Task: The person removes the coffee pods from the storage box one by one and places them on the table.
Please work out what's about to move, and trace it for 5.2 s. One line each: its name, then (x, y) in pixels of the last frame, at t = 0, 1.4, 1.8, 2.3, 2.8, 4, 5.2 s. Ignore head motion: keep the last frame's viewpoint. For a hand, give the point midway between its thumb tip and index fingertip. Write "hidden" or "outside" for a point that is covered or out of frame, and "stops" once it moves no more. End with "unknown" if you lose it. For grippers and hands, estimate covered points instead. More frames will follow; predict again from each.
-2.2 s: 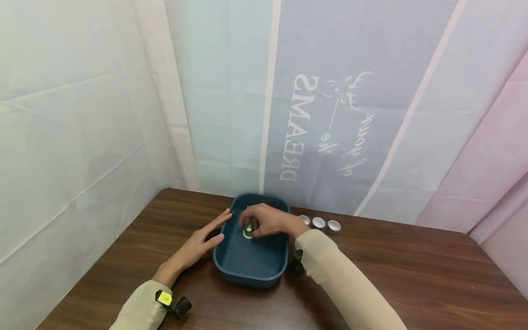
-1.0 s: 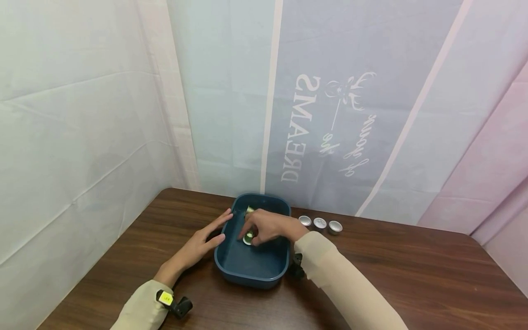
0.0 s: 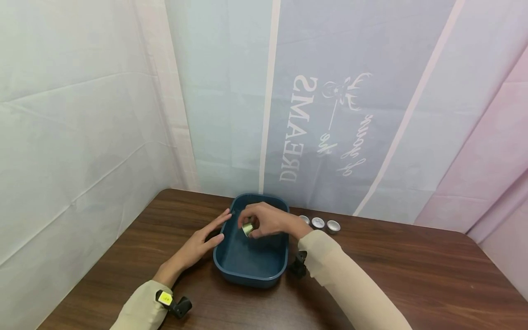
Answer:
light green coffee pod: (248, 229) (286, 204) (303, 204) (327, 205) (345, 209) (351, 226) (349, 229)
right hand: (246, 233) (289, 207) (308, 206) (334, 208) (354, 214) (358, 230) (356, 235)

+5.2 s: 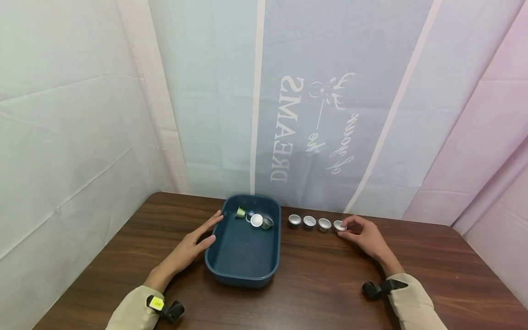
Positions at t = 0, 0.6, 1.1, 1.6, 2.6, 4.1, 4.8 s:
right hand: (346, 232) (346, 233) (348, 231) (351, 225) (310, 215) (260, 221) (259, 226)

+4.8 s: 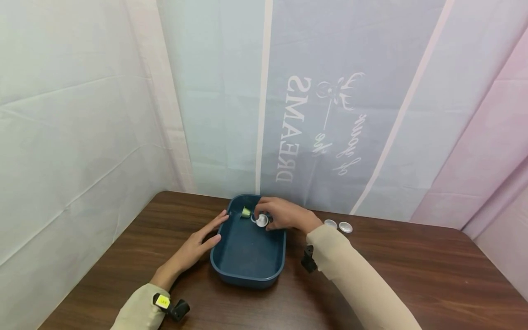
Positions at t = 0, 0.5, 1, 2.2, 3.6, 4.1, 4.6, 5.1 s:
dark coffee pod with silver lid: (262, 220) (261, 221) (256, 225) (251, 223) (265, 221) (277, 219) (291, 219) (304, 226)
right hand: (264, 226) (262, 227) (255, 232) (251, 228) (265, 225) (279, 223) (293, 224) (306, 230)

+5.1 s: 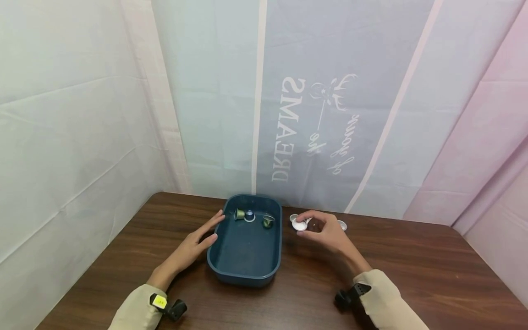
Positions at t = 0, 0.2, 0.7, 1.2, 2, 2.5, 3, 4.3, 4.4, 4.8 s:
dark coffee pod with silver lid: (299, 225) (302, 228) (298, 236) stops
right hand: (302, 229) (304, 232) (301, 241) (300, 242) (301, 242) (305, 237) (304, 228) (265, 218) stops

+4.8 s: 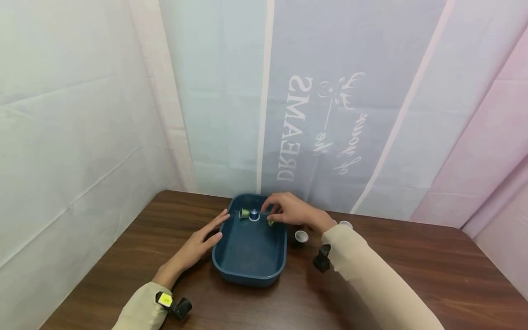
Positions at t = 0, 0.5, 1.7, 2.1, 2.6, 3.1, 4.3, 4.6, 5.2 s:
dark green coffee pod: (271, 222) (265, 223) (258, 232) (256, 236) (255, 237) (255, 235) (282, 212) (289, 211) (308, 217)
right hand: (268, 218) (262, 227) (257, 232) (252, 239) (255, 241) (256, 239) (285, 217) (294, 216) (313, 222)

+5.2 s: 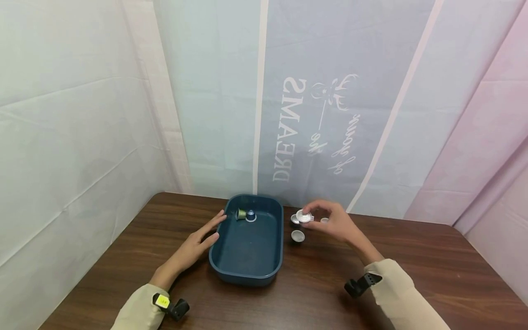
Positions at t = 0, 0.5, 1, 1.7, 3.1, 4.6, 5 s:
dark green coffee pod: (304, 216) (317, 225) (318, 233) (315, 240) stops
right hand: (309, 222) (320, 229) (322, 239) (320, 246) (320, 247) (282, 220) (266, 213)

